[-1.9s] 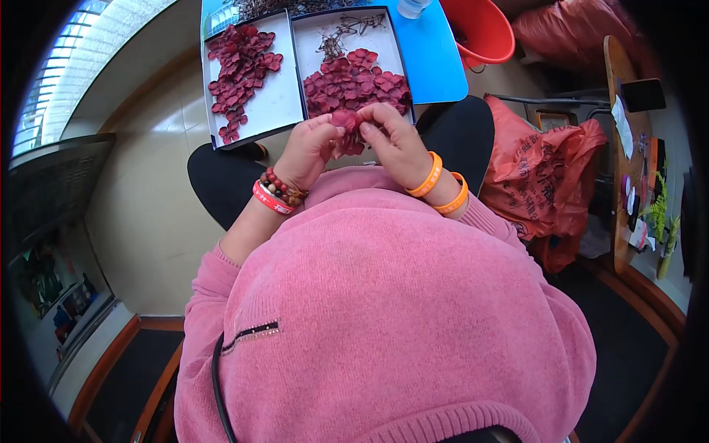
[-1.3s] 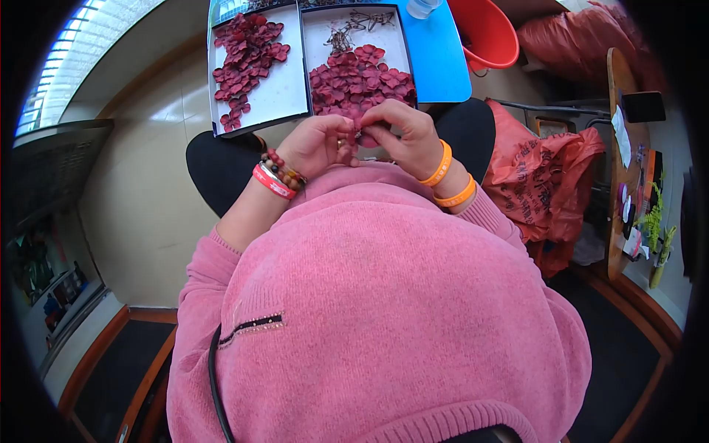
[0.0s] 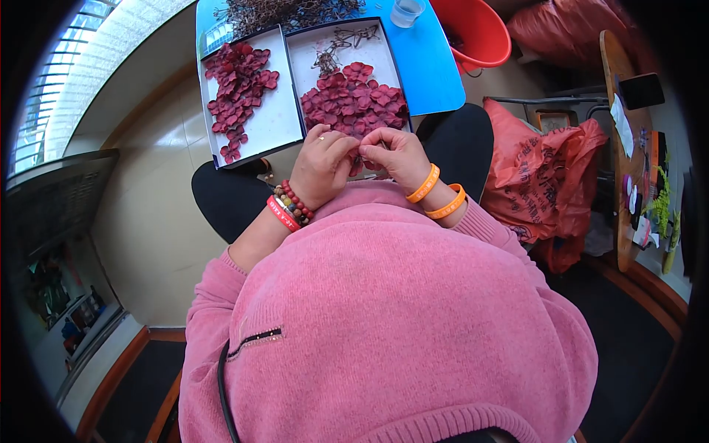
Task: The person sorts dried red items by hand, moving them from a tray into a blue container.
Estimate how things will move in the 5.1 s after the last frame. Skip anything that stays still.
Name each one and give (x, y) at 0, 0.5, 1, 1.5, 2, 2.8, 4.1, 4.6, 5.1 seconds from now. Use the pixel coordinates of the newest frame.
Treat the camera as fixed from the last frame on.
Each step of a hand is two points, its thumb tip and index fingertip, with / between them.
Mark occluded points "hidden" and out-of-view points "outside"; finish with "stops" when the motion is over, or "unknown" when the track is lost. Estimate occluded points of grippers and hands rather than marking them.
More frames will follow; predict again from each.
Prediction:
red flower sprig: (360, 163) (376, 143) (380, 150) (368, 146) (354, 146) (355, 147) (354, 148) (353, 146) (359, 144)
red four-petal floret: hidden hidden (351, 83) (337, 101) (341, 115) (346, 119) (348, 118) (351, 117) (357, 124)
left hand: (346, 153)/(356, 142) (353, 99)/(350, 95) (365, 92)/(359, 87) (334, 101)/(333, 94) (339, 122)/(339, 108) (344, 121)/(347, 118) (346, 121)/(350, 119) (348, 121)/(351, 120) (353, 135)/(354, 130)
right hand: (362, 148)/(362, 149) (383, 137)/(384, 137) (385, 141)/(386, 142) (372, 134)/(374, 130) (358, 128)/(361, 125) (362, 132)/(365, 129) stops

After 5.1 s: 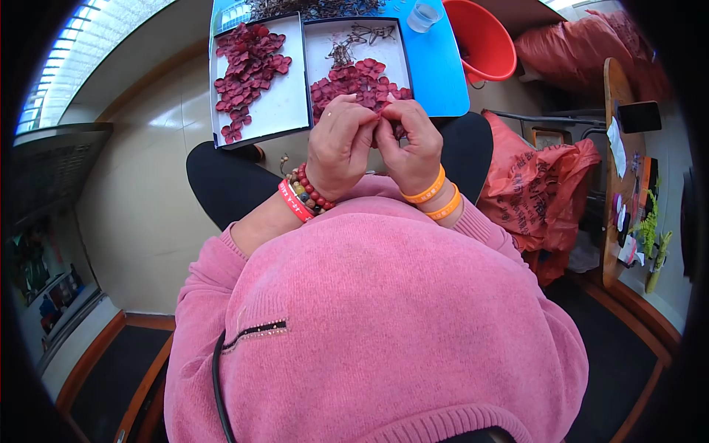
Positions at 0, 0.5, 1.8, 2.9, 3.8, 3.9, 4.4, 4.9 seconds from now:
red flower sprig: (377, 131) (381, 132) (361, 134) (366, 152) (374, 138) (375, 138) (398, 151) (397, 160)
red four-petal floret: (378, 112) (381, 116) (366, 121) hidden hidden hidden hidden hidden
left hand: (372, 122)/(375, 116) (375, 131)/(378, 120) (350, 123)/(358, 117) (364, 131)/(366, 137) (370, 133)/(372, 135) (369, 127)/(376, 131) (315, 107)/(318, 105) (352, 145)/(357, 134)
right hand: (383, 121)/(385, 114) (383, 124)/(384, 116) (384, 135)/(384, 116) (370, 147)/(366, 145) (378, 147)/(381, 146) (380, 142)/(383, 141) (392, 127)/(393, 131) (392, 137)/(394, 139)

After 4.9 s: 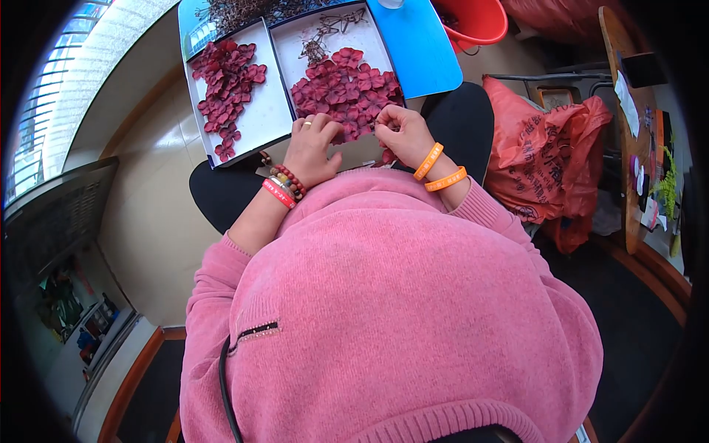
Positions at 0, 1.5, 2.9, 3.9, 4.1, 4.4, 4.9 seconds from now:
red flower sprig: (387, 153) (365, 152) (350, 148) (351, 165) (347, 168) stops
left hand: (338, 145)/(340, 133) (334, 114)/(337, 117) (337, 128)/(332, 125) (341, 162)/(341, 152) (337, 155)/(328, 147) (341, 159)/(334, 155) (338, 157)/(331, 154)
right hand: (378, 129)/(380, 131) (350, 123)/(353, 124) (349, 129)/(351, 124) (354, 151)/(351, 140) stops

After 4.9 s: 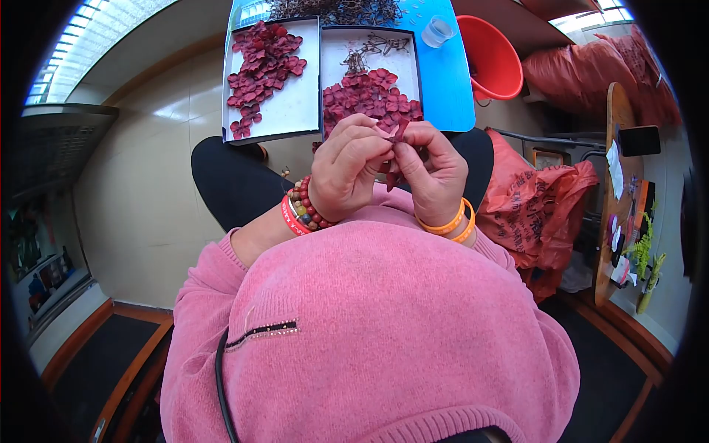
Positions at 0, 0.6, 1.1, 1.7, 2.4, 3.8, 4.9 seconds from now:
left hand: (387, 151)/(388, 144) (394, 157)/(392, 151) (387, 154)/(393, 144) (389, 145)/(389, 141) (379, 137)/(379, 131) (381, 140)/(378, 134) (373, 149)/(375, 144)
right hand: (397, 150)/(400, 143) (398, 150)/(400, 143) (402, 138)/(395, 134) (403, 136)/(396, 136) (397, 135)/(393, 138) (385, 141)/(380, 144) (387, 141)/(386, 147)

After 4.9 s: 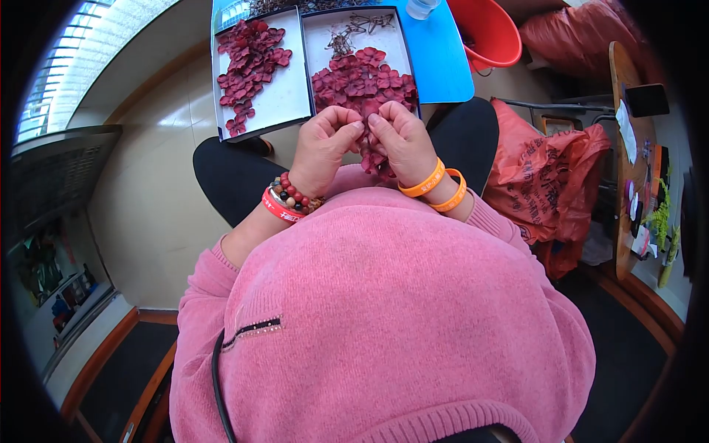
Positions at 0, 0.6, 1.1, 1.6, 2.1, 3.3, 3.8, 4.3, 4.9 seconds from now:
red flower sprig: (373, 153) (373, 154) (380, 157) (372, 152) (376, 158) (344, 129) (370, 111) (381, 143) (362, 138)
red four-petal floret: hidden hidden hidden hidden hidden hidden hidden (329, 115) (325, 81)
left hand: (357, 126)/(360, 120) (360, 125)/(359, 122) (365, 134)/(362, 130) (356, 127)/(359, 121) (355, 134)/(357, 126) (339, 114)/(347, 112) (350, 74)/(353, 68) (316, 121)/(331, 109) (326, 88)/(321, 84)
right hand: (371, 116)/(370, 122) (370, 121)/(374, 129) (372, 122)/(377, 130) (369, 121)/(370, 125) (367, 125)/(364, 133) (358, 129)/(352, 120) (361, 84)/(359, 79) (371, 127)/(370, 127) (358, 130)/(362, 130)

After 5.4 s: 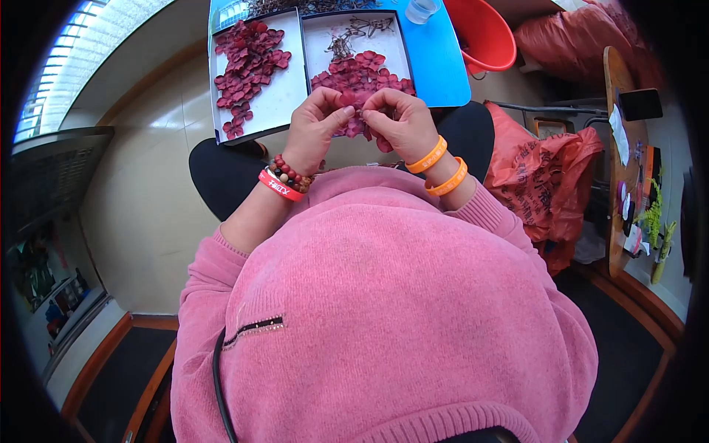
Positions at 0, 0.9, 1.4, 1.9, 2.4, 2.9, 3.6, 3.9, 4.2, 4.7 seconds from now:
red flower sprig: (374, 133) (366, 126) (373, 129) (372, 136) (375, 138) (370, 139) (387, 130) (401, 130) (393, 143) (379, 156)
red four-petal floret: (352, 102) (362, 104) (370, 115) (362, 104) (367, 108) hidden hidden hidden hidden hidden
left hand: (348, 110)/(346, 101) (355, 108)/(359, 105) (361, 121)/(369, 113) (354, 121)/(353, 111) (356, 128)/(365, 118) (337, 109)/(342, 104) (366, 103)/(371, 96) (341, 108)/(344, 102) (341, 124)/(333, 119) (340, 122)/(336, 115)
right hand: (366, 114)/(366, 116) (371, 117)/(377, 115) (374, 112)/(376, 108) (372, 109)/(367, 105) (375, 111)/(370, 105) (376, 115)/(382, 109) (378, 109)/(377, 105) (396, 107)/(396, 109) (392, 131)/(394, 132) (380, 145)/(382, 141)

